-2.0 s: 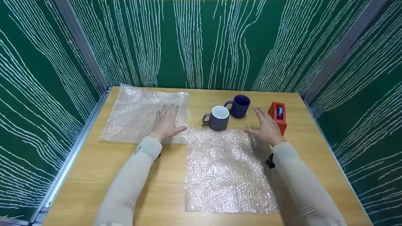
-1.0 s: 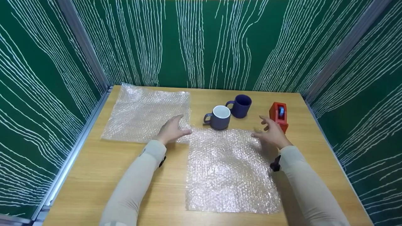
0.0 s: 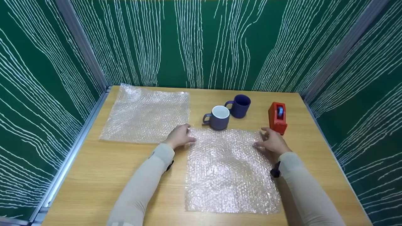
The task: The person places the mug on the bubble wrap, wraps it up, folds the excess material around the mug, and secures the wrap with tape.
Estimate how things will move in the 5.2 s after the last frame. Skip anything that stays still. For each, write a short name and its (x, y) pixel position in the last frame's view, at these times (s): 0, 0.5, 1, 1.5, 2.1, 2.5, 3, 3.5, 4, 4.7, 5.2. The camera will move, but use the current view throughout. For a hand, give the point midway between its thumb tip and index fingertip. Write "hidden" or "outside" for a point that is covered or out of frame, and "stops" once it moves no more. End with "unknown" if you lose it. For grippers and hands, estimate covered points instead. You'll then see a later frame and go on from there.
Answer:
clear bubble wrap sheet: (230, 169) (230, 170) (223, 169) (219, 168) stops
left hand: (201, 132) (201, 128) (195, 130) (190, 131) stops
right hand: (265, 135) (266, 136) (263, 134) (260, 137) (258, 133) (255, 124) (248, 118) (240, 115) (234, 113) (229, 113) (229, 114)

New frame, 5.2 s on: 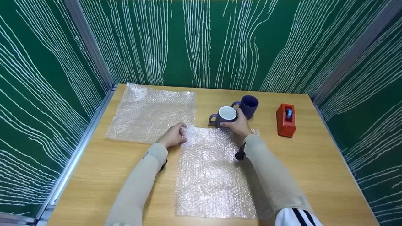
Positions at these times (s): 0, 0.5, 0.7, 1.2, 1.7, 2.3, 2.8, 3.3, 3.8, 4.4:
gray mug with white interior: (226, 117) (227, 114) (228, 114) (231, 116) (231, 122) (227, 133) (226, 142) (226, 152) (226, 158) (226, 156)
right hand: (235, 115) (236, 111) (237, 112) (239, 114) (239, 120) (235, 131) (234, 141) (234, 151) (234, 157) (234, 155)

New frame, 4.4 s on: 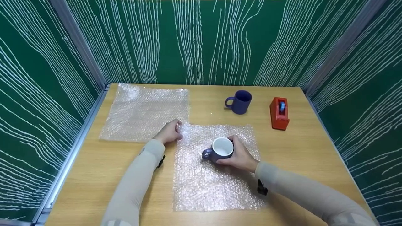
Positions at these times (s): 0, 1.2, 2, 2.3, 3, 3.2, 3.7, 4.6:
gray mug with white interior: (221, 151) (219, 138) stops
clear bubble wrap sheet: (219, 166) (216, 154) stops
left hand: (190, 130) (206, 111) (223, 118) (227, 122) (233, 138) (233, 141) (228, 132) (223, 128)
right hand: (229, 150) (227, 137) (229, 118) (230, 118) (235, 122) (234, 123) (232, 127) (232, 128)

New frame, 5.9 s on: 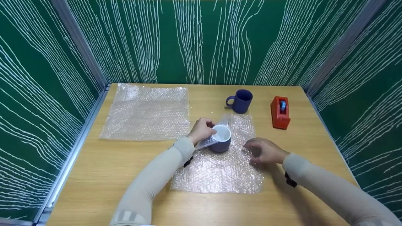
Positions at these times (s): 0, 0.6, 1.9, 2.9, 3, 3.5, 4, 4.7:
clear bubble wrap sheet: (219, 154) (218, 154) (218, 154) (214, 149) stops
left hand: (223, 129) (223, 129) (223, 129) (225, 128) (226, 127) (224, 121) (220, 126) (217, 128)
right hand: (255, 153) (262, 161) (255, 142) (242, 127) (241, 126) (238, 124) (237, 124) (234, 130)

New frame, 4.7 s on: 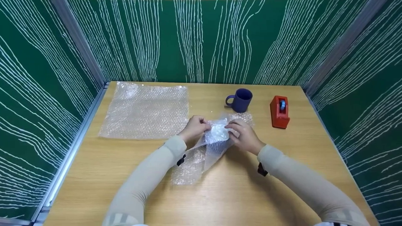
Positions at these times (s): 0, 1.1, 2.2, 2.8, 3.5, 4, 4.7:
left hand: (217, 127) (224, 123) (224, 128) stops
right hand: (234, 129) (226, 138) (229, 143) (233, 137) (235, 125) (235, 124) (231, 126)

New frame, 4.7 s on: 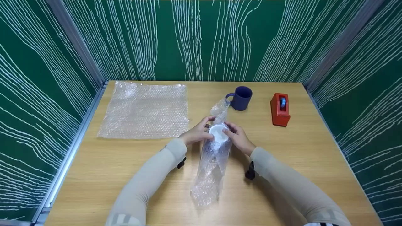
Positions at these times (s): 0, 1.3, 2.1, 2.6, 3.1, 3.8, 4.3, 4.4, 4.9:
left hand: (223, 127) (223, 129) (223, 130) (220, 127) (224, 129) (224, 132) (221, 137) stops
right hand: (231, 124) (231, 110) (233, 112) (231, 124) (230, 131) (232, 126) stops

